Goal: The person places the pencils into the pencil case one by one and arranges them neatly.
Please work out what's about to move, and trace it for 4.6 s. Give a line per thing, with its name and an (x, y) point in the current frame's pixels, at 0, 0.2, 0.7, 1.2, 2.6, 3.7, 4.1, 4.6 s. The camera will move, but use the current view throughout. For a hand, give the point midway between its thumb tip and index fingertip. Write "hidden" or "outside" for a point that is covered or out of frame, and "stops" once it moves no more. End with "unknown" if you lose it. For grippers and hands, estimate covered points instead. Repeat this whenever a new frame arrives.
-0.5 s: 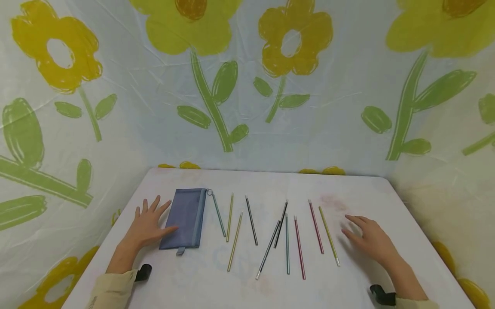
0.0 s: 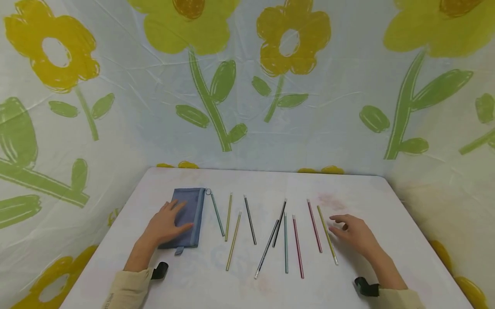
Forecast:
blue mesh pencil case: (185, 218) (185, 218) (186, 217) (186, 217) (190, 221) (198, 226) stops
yellow pencil: (327, 234) (327, 234) (328, 234) (328, 233) (308, 219) (225, 226) (216, 222) (214, 224)
left hand: (197, 214) (205, 214) (206, 212) (200, 212) (200, 220) (208, 227) (208, 226) (211, 224)
right hand: (338, 224) (334, 227) (332, 230) (330, 231) (311, 212) (228, 221) (220, 216) (219, 212)

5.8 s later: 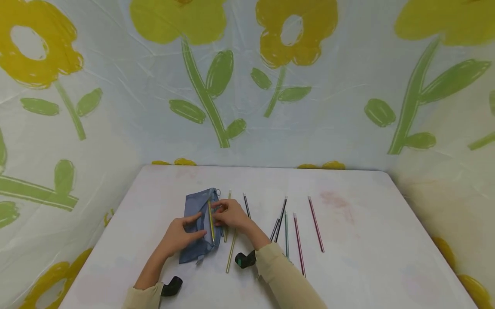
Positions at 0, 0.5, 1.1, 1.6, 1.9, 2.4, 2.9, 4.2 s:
red pencil: (316, 224) (316, 224) (316, 224) (316, 224) (319, 225) (318, 224) (308, 220) (218, 217)
left hand: (212, 223) (204, 214) (205, 215) (206, 220) stops
right hand: (220, 212) (271, 199) (327, 219) (326, 221) (325, 220) (322, 222) (311, 215) (223, 214)

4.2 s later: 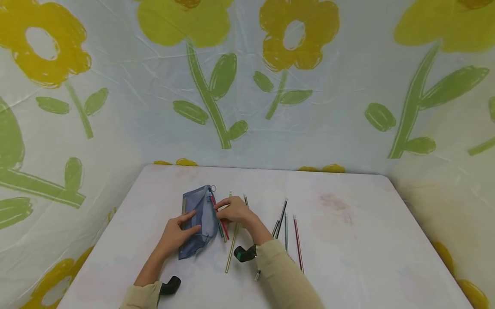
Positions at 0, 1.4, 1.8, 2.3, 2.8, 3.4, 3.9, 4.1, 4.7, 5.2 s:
red pencil: (219, 216) (207, 217) (202, 213) (200, 212) (198, 212) hidden hidden hidden hidden hidden
red pencil: (299, 245) (299, 245) (299, 245) (299, 245) (300, 248) (298, 248) (298, 247) (299, 246) (268, 228) (234, 210)
right hand: (224, 214) (223, 206) (269, 208) (303, 226) (302, 231) (302, 234) (301, 235) (301, 233) (269, 213) (238, 197)

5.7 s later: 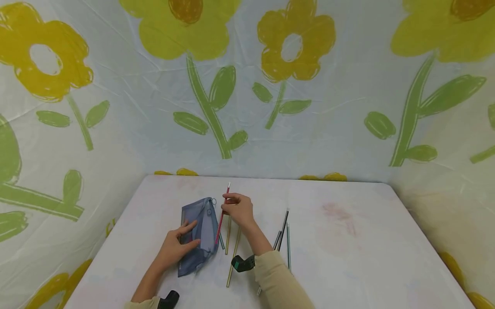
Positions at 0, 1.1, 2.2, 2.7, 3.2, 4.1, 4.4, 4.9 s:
red pencil: (222, 216) (211, 228) (205, 225) (199, 220) (190, 220) hidden hidden hidden
left hand: (206, 231) (207, 228) (206, 226) (205, 225) (202, 222) (194, 225) stops
right hand: (230, 202) (216, 218) (219, 218) (265, 214) (303, 227) (297, 240) stops

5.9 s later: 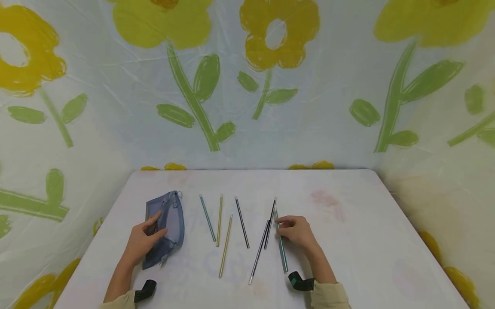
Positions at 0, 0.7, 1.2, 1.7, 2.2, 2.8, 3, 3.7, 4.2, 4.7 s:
blue mesh pencil case: (164, 228) (182, 231) (188, 234) (189, 234) (190, 232) (191, 232) (191, 232) (189, 229) (184, 232) (176, 235)
teal pencil: (281, 242) (232, 216) (215, 211) (206, 222) (201, 222) (199, 222) (196, 223) (192, 222) (184, 217) hidden
left hand: (172, 221) (186, 225) (194, 226) (196, 226) (196, 226) (196, 225) (197, 224) (196, 223) (194, 223) (191, 226)
right hand: (284, 227) (236, 205) (222, 198) (214, 209) (208, 216) (207, 216) (210, 214) (275, 214) stops

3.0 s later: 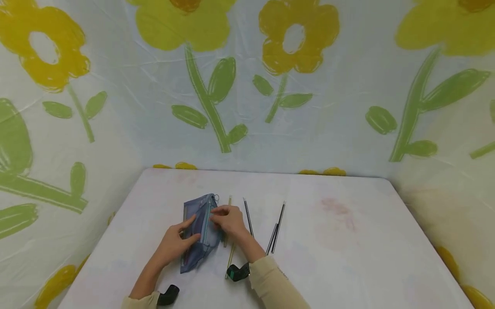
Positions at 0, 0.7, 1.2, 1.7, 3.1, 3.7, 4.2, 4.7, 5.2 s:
blue mesh pencil case: (200, 233) (199, 230) (194, 232) (186, 234) (190, 235) (191, 235) stops
teal pencil: (207, 224) (202, 223) (195, 218) hidden hidden hidden hidden hidden hidden
black pencil: (278, 227) (278, 227) (279, 228) (281, 229) (288, 233) (269, 224) (231, 214) (216, 216) (209, 224)
left hand: (207, 225) (206, 223) (205, 224) (201, 226) (196, 228) (198, 228) stops
right hand: (220, 215) (285, 219) (290, 221) (288, 220) (292, 224) (276, 212) (239, 203) (225, 205) (217, 214)

